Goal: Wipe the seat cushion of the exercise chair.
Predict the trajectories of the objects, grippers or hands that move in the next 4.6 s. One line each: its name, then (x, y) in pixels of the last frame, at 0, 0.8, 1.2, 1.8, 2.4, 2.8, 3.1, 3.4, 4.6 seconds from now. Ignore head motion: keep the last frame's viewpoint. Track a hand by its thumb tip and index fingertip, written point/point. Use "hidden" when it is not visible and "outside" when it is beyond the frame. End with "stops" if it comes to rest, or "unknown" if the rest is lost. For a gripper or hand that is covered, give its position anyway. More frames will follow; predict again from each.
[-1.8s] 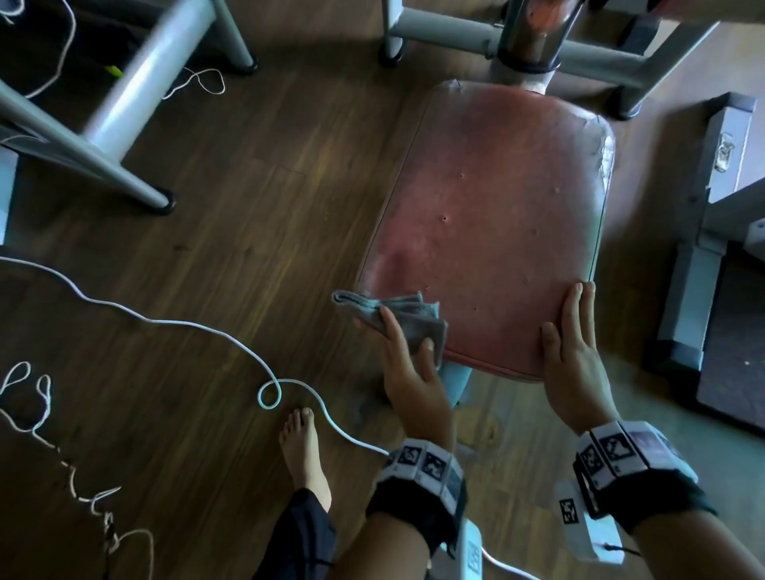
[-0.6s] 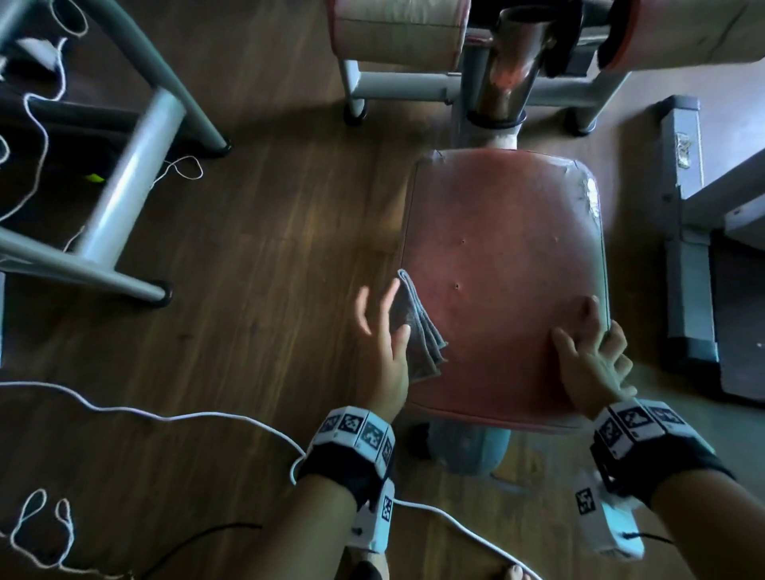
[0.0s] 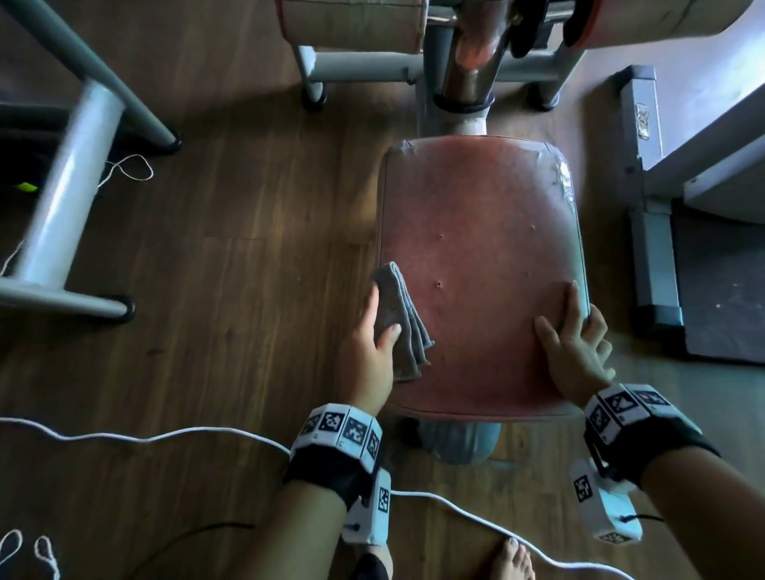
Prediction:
gray cleaning cloth: (403, 321) (401, 322) (402, 258) (404, 252) (409, 199) (410, 201) (410, 178) (411, 207) (468, 296)
left hand: (395, 326)/(373, 284) (396, 329)/(373, 284) (398, 266)/(378, 222) (399, 257)/(381, 218) (406, 206)/(385, 167) (409, 208)/(388, 163) (407, 180)/(389, 138) (413, 213)/(391, 166) (465, 314)/(447, 266)
right hand: (538, 316)/(574, 282) (543, 255)/(592, 229) (530, 223)/(578, 219) (535, 229)/(582, 212) (535, 229)/(583, 210) (534, 230)/(582, 212) (534, 230)/(583, 210) (534, 231)/(582, 212) (559, 364)/(591, 318)

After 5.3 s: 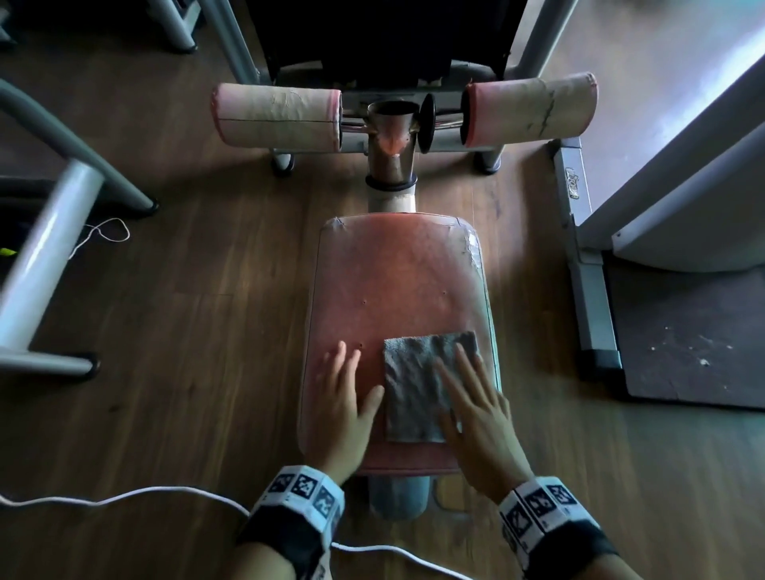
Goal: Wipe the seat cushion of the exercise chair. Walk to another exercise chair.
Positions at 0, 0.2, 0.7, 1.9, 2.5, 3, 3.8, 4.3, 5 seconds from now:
gray cleaning cloth: (430, 385) (433, 379) (442, 330) hidden hidden hidden hidden hidden hidden
left hand: (383, 387)/(361, 351) (373, 392)/(347, 346) (369, 394)/(348, 353) unknown
right hand: (438, 406)/(438, 356) (403, 407)/(400, 359) (409, 357)/(412, 310) unknown

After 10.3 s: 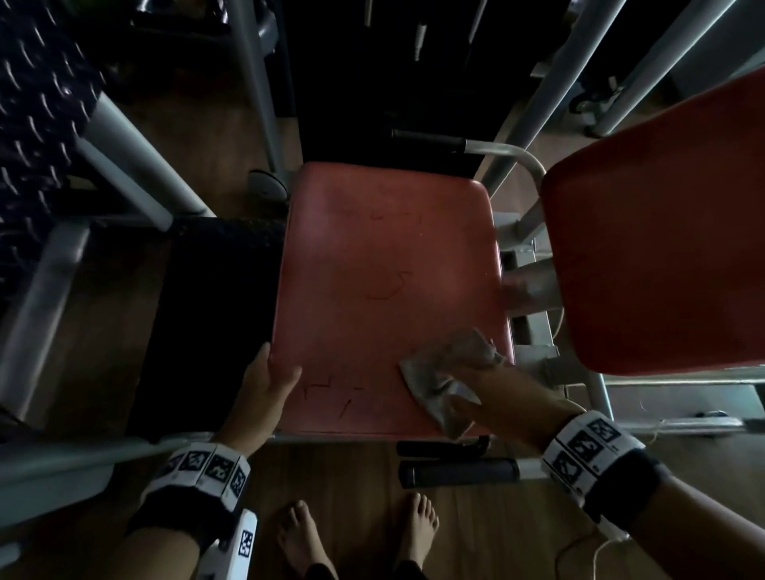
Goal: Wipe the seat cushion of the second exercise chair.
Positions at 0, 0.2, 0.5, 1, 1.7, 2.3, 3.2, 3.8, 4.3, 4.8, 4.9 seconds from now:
gray cleaning cloth: (449, 377) (447, 378) (434, 365) (451, 387) (472, 340) (474, 276) (396, 371) (396, 389) (402, 404) (385, 399) (383, 401)
left hand: (307, 362)/(299, 343) (318, 372)/(266, 339) (317, 373)/(268, 340) (315, 366)/(268, 340) (311, 360)/(266, 341) (312, 362)/(262, 341) (268, 375)/(260, 357) (271, 396)/(262, 373) (270, 396)/(262, 373) (269, 405)/(262, 375) (270, 406)/(262, 374)
right hand: (449, 401)/(432, 366) (453, 411)/(437, 364) (426, 393)/(419, 345) (450, 432)/(427, 375) (451, 365)/(452, 315) (445, 292)/(457, 254) (386, 414)/(363, 371) (423, 419)/(367, 381) (425, 431)/(372, 395) (416, 420)/(353, 395) (411, 429)/(351, 395)

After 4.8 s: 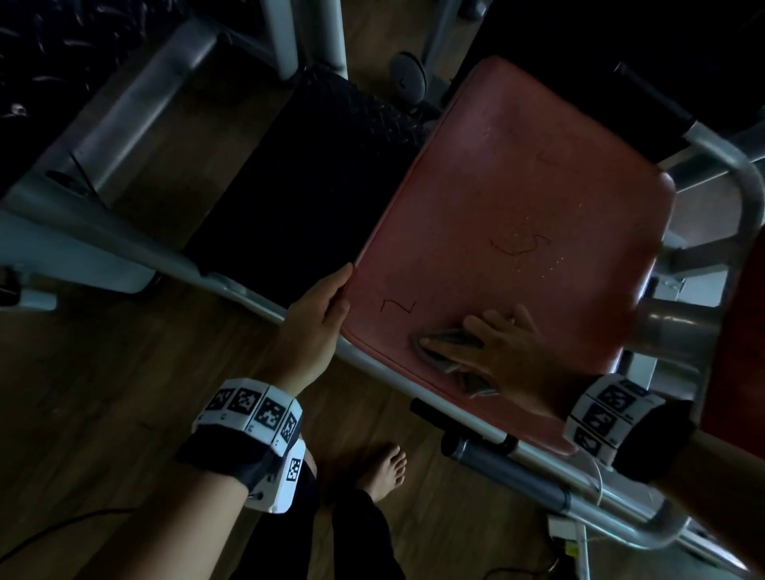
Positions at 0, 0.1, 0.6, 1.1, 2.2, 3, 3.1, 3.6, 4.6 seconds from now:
gray cleaning cloth: (458, 356) (455, 358) (436, 371) (449, 334) (425, 344) (475, 342) (463, 319) (400, 250) (488, 278)
left hand: (344, 298)/(348, 264) (343, 299)/(349, 264) (341, 299)/(349, 266) (340, 298)/(350, 264) (341, 299)/(349, 265) (342, 300)/(347, 264) (342, 299)/(348, 265) (343, 300)/(346, 272) (428, 273)/(391, 210)
right hand: (477, 394)/(430, 334) (468, 400)/(428, 334) (449, 408)/(408, 357) (453, 368)/(425, 305) (428, 381)/(399, 319) (462, 384)/(434, 340) (451, 364)/(427, 316) (380, 290)/(364, 242) (475, 305)/(493, 249)

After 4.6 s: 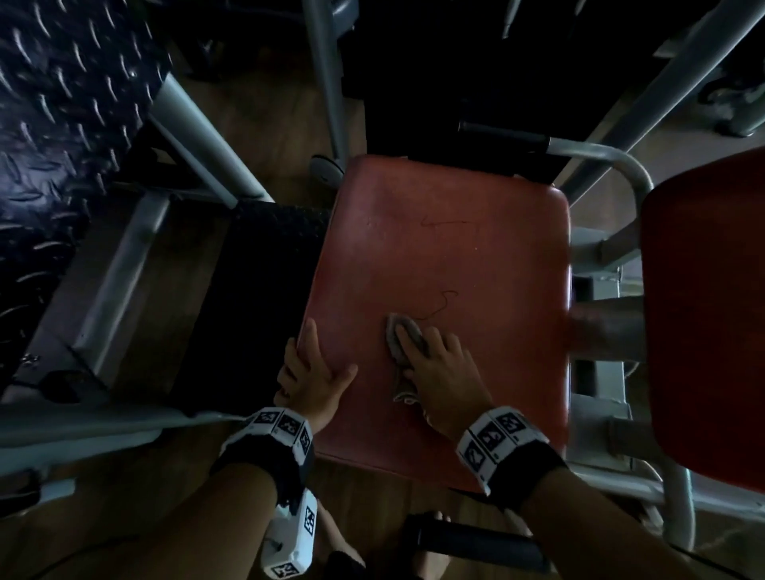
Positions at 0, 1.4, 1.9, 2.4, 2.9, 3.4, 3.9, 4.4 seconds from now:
gray cleaning cloth: (406, 352) (425, 365) (433, 360) (439, 361) (475, 345) (485, 338) (480, 351) (397, 271)
right hand: (402, 380)/(402, 324) (426, 395)/(429, 333) (427, 369)/(440, 313) (431, 374)/(445, 316) (473, 338)/(476, 297) (481, 344)/(480, 292) (452, 380)/(443, 333) (372, 301)/(358, 259)

